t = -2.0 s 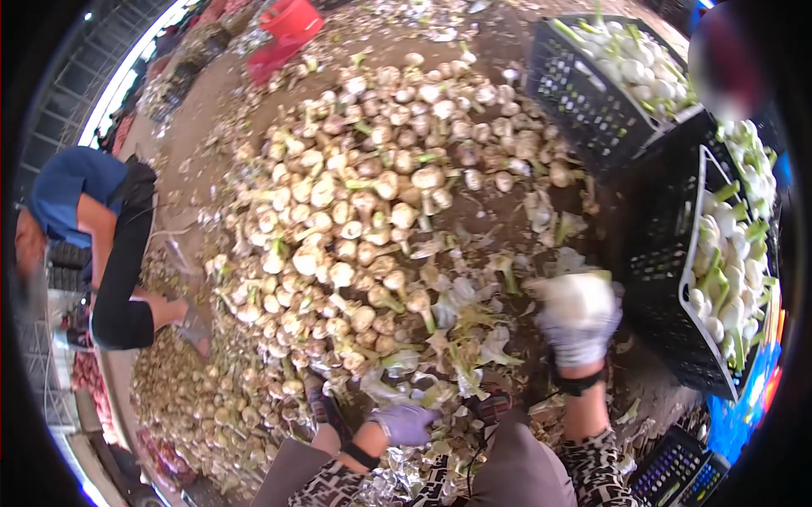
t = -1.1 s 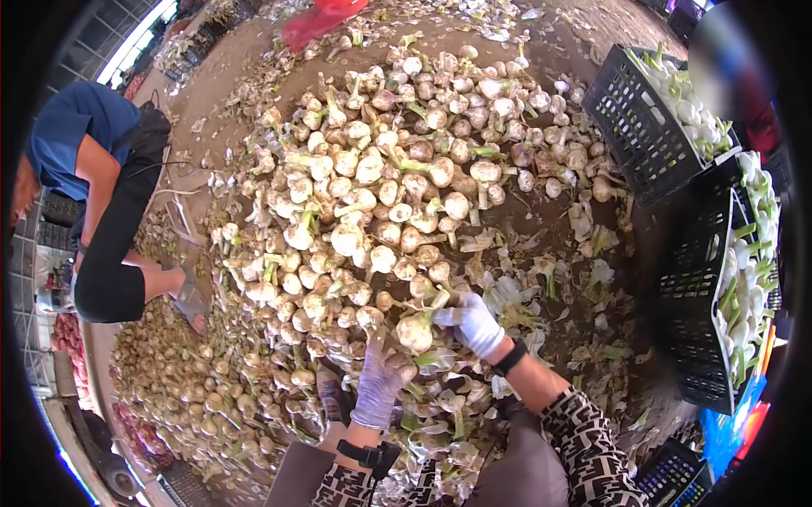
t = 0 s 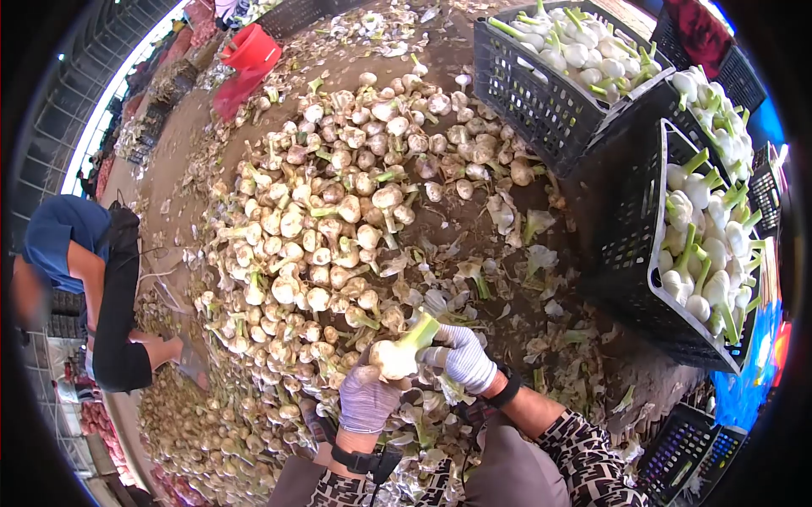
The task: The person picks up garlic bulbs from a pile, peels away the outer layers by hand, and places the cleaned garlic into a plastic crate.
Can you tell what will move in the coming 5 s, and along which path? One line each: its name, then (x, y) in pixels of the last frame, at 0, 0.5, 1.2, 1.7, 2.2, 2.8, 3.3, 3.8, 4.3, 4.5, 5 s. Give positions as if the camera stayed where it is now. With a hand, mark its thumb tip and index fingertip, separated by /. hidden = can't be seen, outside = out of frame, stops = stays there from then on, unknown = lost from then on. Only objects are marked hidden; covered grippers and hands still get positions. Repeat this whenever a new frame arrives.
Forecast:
garlic bulb with stalk: (395, 359) (396, 363) (430, 357) (461, 311) (512, 300) hidden hidden hidden hidden hidden hidden
garlic bulb with stalk: (392, 317) (392, 317) (392, 317) (392, 317) (392, 317) (394, 315) (387, 358) (398, 366) (393, 357) (397, 362) (391, 373)
left hand: (378, 375)/(384, 343) (364, 350)/(397, 352) (387, 359)/(376, 335) (414, 442)/(417, 429) (408, 379)/(403, 374) (432, 446)/(430, 432) (405, 373)/(378, 345) (410, 379)/(389, 351) (410, 374)/(389, 346) (397, 369)/(394, 348) (359, 358)/(403, 367)
right hand: (420, 355)/(412, 340) (416, 356)/(406, 339) (444, 335)/(437, 334) (486, 285)/(465, 294) (547, 283)/(520, 269) (398, 322)/(393, 303) (417, 349)/(405, 350) (417, 354)/(409, 338) (417, 360)/(410, 331) (420, 368)/(409, 348) (413, 362)/(401, 345)

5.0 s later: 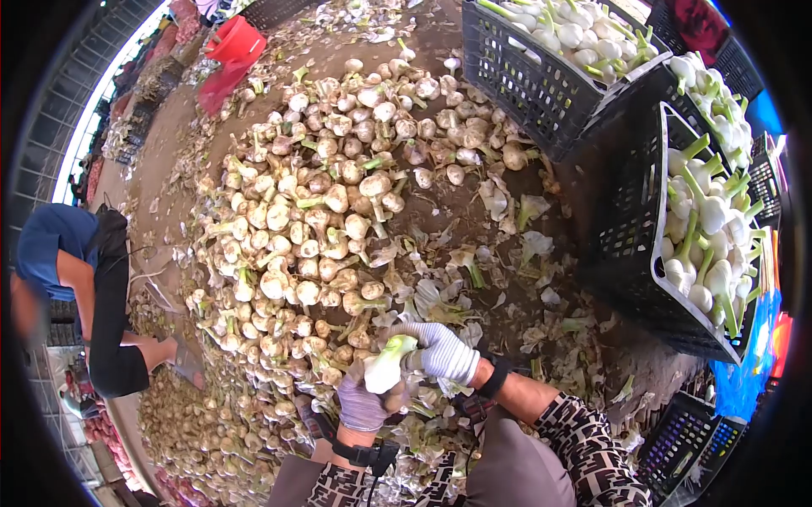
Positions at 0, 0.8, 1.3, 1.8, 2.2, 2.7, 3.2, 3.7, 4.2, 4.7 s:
garlic bulb with stalk: (383, 370) (429, 354) (426, 334) (416, 343) (415, 346) (430, 329) (430, 348) (433, 345) (436, 353) (424, 309)
left hand: (349, 355)/(395, 363) (378, 359)/(368, 345) (424, 376)/(418, 375) (403, 355)/(412, 362) (404, 352)/(411, 358) (411, 372)/(413, 367) (415, 363)/(409, 338) (416, 362)/(416, 353) (389, 355)/(391, 351) (449, 463)/(456, 447)
right hand: (405, 357)/(393, 340) (445, 334)/(439, 338) (450, 318)/(447, 319) (440, 335)/(438, 330) (440, 337)/(439, 334) (459, 312)/(443, 321) (451, 319)/(441, 324) (457, 314)/(448, 327) (462, 323)/(445, 330) (438, 321)/(429, 300)

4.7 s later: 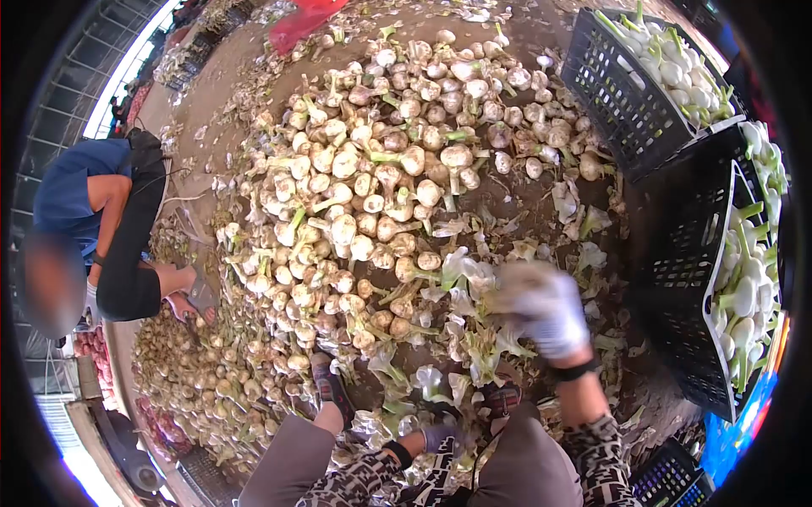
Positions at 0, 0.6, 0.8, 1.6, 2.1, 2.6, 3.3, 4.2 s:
garlic bulb with stalk: (401, 328) (418, 352) (427, 338) (451, 334) (449, 328) (439, 344) (459, 355) (479, 327)
left hand: (455, 453)/(464, 437) (418, 362)/(408, 329) (436, 355)/(421, 325) (465, 355)/(447, 322) (438, 314)/(456, 324) (417, 323)/(448, 350) (448, 329)/(437, 313) (460, 334)/(451, 347)
right hand: (521, 304)/(512, 282) (442, 340)/(438, 328) (457, 323)/(449, 309) (474, 325)/(466, 304) (475, 337)/(466, 309) (481, 325)/(472, 299) (481, 337)/(478, 338) (501, 311)/(498, 320)

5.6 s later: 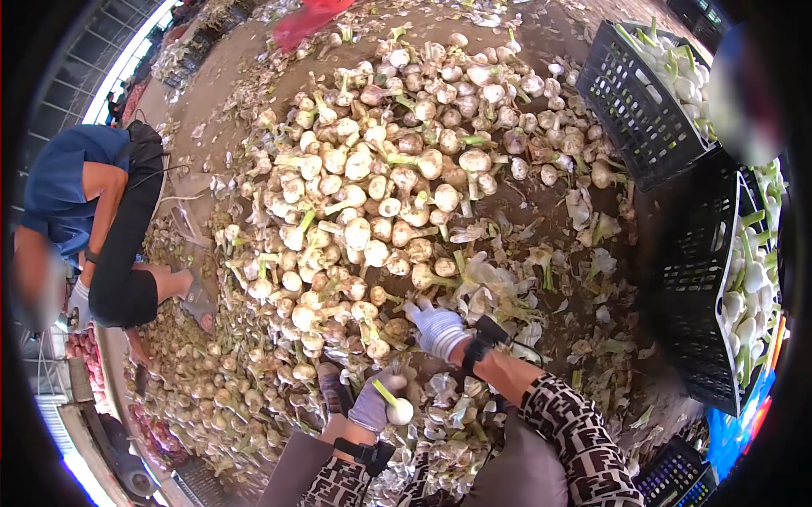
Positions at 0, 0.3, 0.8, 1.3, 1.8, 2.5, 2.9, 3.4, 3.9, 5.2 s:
garlic bulb with stalk: (398, 411) (409, 399) (475, 389) (484, 389) (487, 387) (467, 389) (480, 394) (471, 389) (477, 385) (484, 383)
garlic bulb with stalk: (397, 331) (435, 330) (457, 353) (461, 354) (464, 350) (464, 350) (466, 346) (457, 340) (501, 348) (495, 334)
left hand: (400, 383)/(412, 379) (412, 371)/(424, 365) (475, 364)/(465, 334) (473, 370)/(484, 341) (483, 365)/(486, 338) (470, 353)/(474, 334) (503, 363)/(476, 325) (480, 353)/(490, 340) (494, 356)/(490, 337) (504, 343)/(502, 343)
right hand: (420, 331)/(411, 308) (442, 345)/(430, 312) (489, 334)/(482, 316) (496, 344)/(487, 331) (514, 338)/(498, 331) (511, 350)/(498, 326) (512, 354)/(499, 339) (544, 325)/(530, 304) (534, 329)/(526, 328) (534, 346)/(535, 331)

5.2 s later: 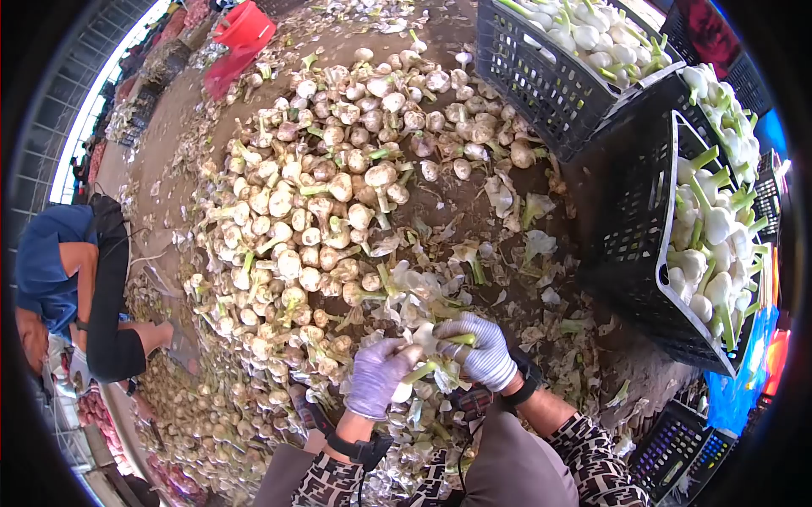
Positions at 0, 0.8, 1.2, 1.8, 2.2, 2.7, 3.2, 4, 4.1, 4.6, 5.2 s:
garlic bulb with stalk: (401, 389) (509, 356) hidden hidden hidden hidden hidden hidden hidden hidden hidden
garlic bulb with stalk: (424, 338) (476, 325) hidden hidden hidden hidden hidden hidden hidden hidden hidden
garlic bulb with stalk: hidden hidden hidden (315, 361) (384, 364) (381, 359) (376, 362) (413, 349) (414, 342) (396, 337) (390, 348)
left hand: (413, 350)/(415, 349) (405, 353)/(402, 347) (431, 441)/(442, 427) (328, 368)/(316, 355) (402, 375)/(382, 349) (368, 361)/(381, 339) (351, 351)/(381, 356) (389, 368)/(383, 354) (417, 395)/(419, 381) (406, 352)/(416, 360) (353, 366)/(371, 359)
right hand: (443, 349)/(440, 335) (540, 329)/(518, 299) (499, 292)/(478, 271) (407, 349)/(401, 345) (388, 343)/(383, 335) (403, 354)/(394, 331) (397, 360)/(387, 346) (426, 324)/(420, 329) (429, 319)/(422, 323) (416, 329)/(414, 328) (410, 345)/(405, 344)

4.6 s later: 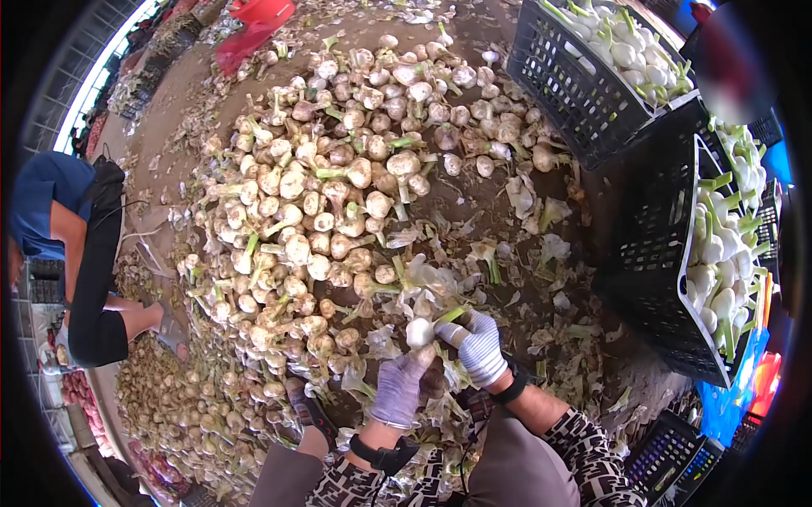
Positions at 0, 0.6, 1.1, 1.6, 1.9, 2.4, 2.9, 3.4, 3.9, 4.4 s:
garlic bulb with stalk: (420, 333) (411, 345) (358, 421) (368, 399) (382, 382) (406, 390) (430, 395) (412, 401) (427, 392) (440, 409)
garlic bulb with stalk: (348, 338) (348, 338) (352, 347) (358, 357) (388, 363) (410, 356) (429, 348) (420, 370) (437, 349) (462, 332)
left hand: (431, 350)/(437, 358) (369, 362)/(384, 355) (364, 403)/(367, 398) (375, 373)/(355, 347) (396, 376)/(376, 353) (412, 370)/(410, 353) (441, 363)/(420, 333) (407, 368)/(429, 374) (435, 358)/(424, 333) (461, 395)/(461, 380)
right hand: (442, 326)/(439, 325) (434, 342)/(426, 341) (357, 350)/(334, 339) (376, 348)/(374, 343) (395, 341)/(389, 334) (434, 351)/(425, 342) (446, 349)/(434, 336) (442, 356)/(429, 347) (456, 342)/(447, 333) (471, 313)/(464, 316)

